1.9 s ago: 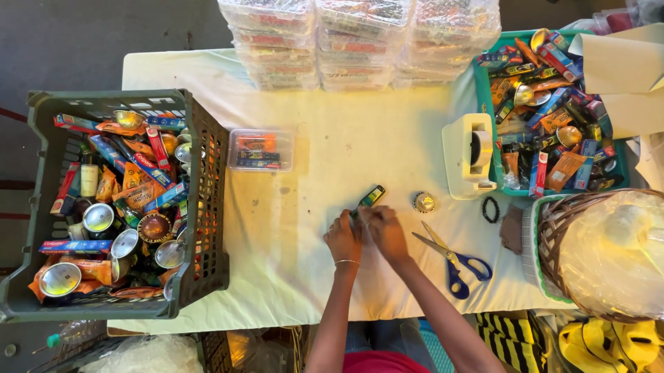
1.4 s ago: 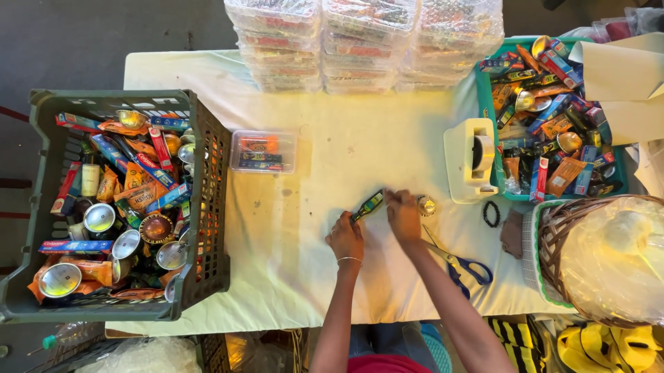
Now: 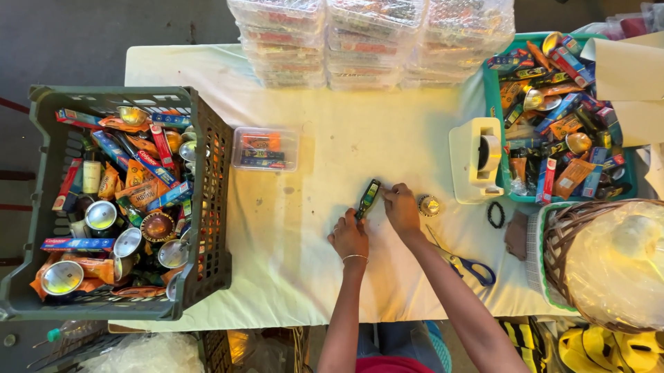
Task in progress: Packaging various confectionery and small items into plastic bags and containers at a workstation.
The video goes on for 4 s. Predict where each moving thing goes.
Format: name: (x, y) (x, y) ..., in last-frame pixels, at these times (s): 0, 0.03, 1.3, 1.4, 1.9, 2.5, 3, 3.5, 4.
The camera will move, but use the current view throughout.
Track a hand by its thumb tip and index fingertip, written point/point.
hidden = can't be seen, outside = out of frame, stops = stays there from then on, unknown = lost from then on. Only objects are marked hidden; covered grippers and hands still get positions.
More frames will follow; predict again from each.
small dark green bottle with yellow label: (367, 199) (367, 200) (368, 200) (369, 201) (364, 201) (376, 206) (379, 208) (379, 211) (382, 213)
right hand: (386, 198)/(380, 190) (385, 199)/(378, 190) (363, 226)/(356, 217) (367, 229)/(358, 219) (387, 232)/(373, 222) (377, 219)/(370, 208) (365, 227)/(359, 216) (384, 236)/(370, 227) (395, 237)/(390, 224)

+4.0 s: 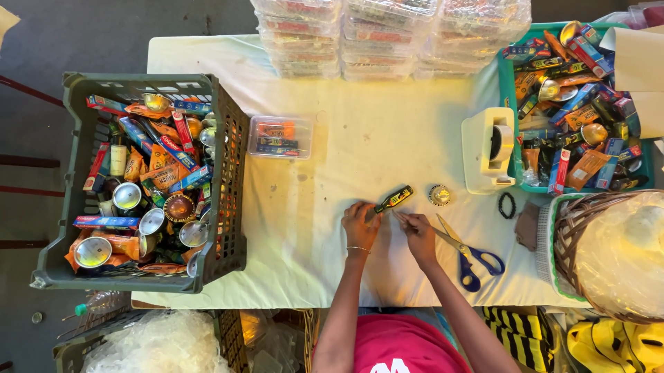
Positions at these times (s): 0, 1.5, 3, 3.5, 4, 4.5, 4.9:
small dark green bottle with yellow label: (391, 201) (389, 206) (387, 200) (382, 200) (386, 191) (377, 193) (379, 198)
left hand: (381, 216)/(373, 206) (381, 220)/(371, 206) (378, 213)/(369, 208) (372, 207)/(368, 205) (372, 208)/(370, 202) (369, 206)/(367, 204) (367, 201)/(370, 207)
right hand: (403, 225)/(399, 212) (408, 210)/(397, 193) (400, 194)/(392, 185) (392, 196)/(383, 187) (375, 204)/(370, 196) (393, 185)/(383, 176) (384, 200)/(377, 188)

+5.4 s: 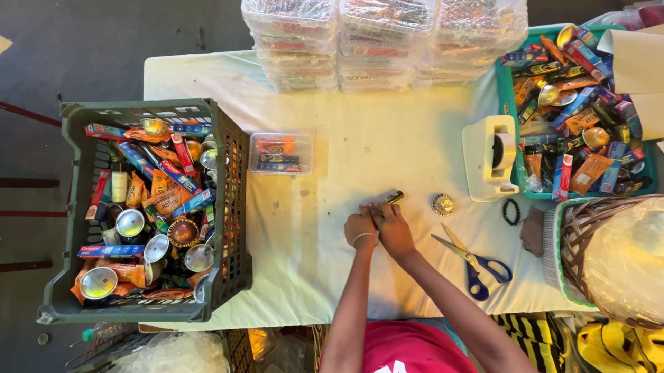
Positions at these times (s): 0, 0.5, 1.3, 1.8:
left hand: (362, 204)/(370, 223) (364, 209)/(369, 219) (370, 211)/(371, 216) (380, 223)/(379, 225)
right hand: (381, 220)/(371, 206) (393, 208)/(383, 194) (390, 221)/(375, 209) (380, 222)/(381, 221)

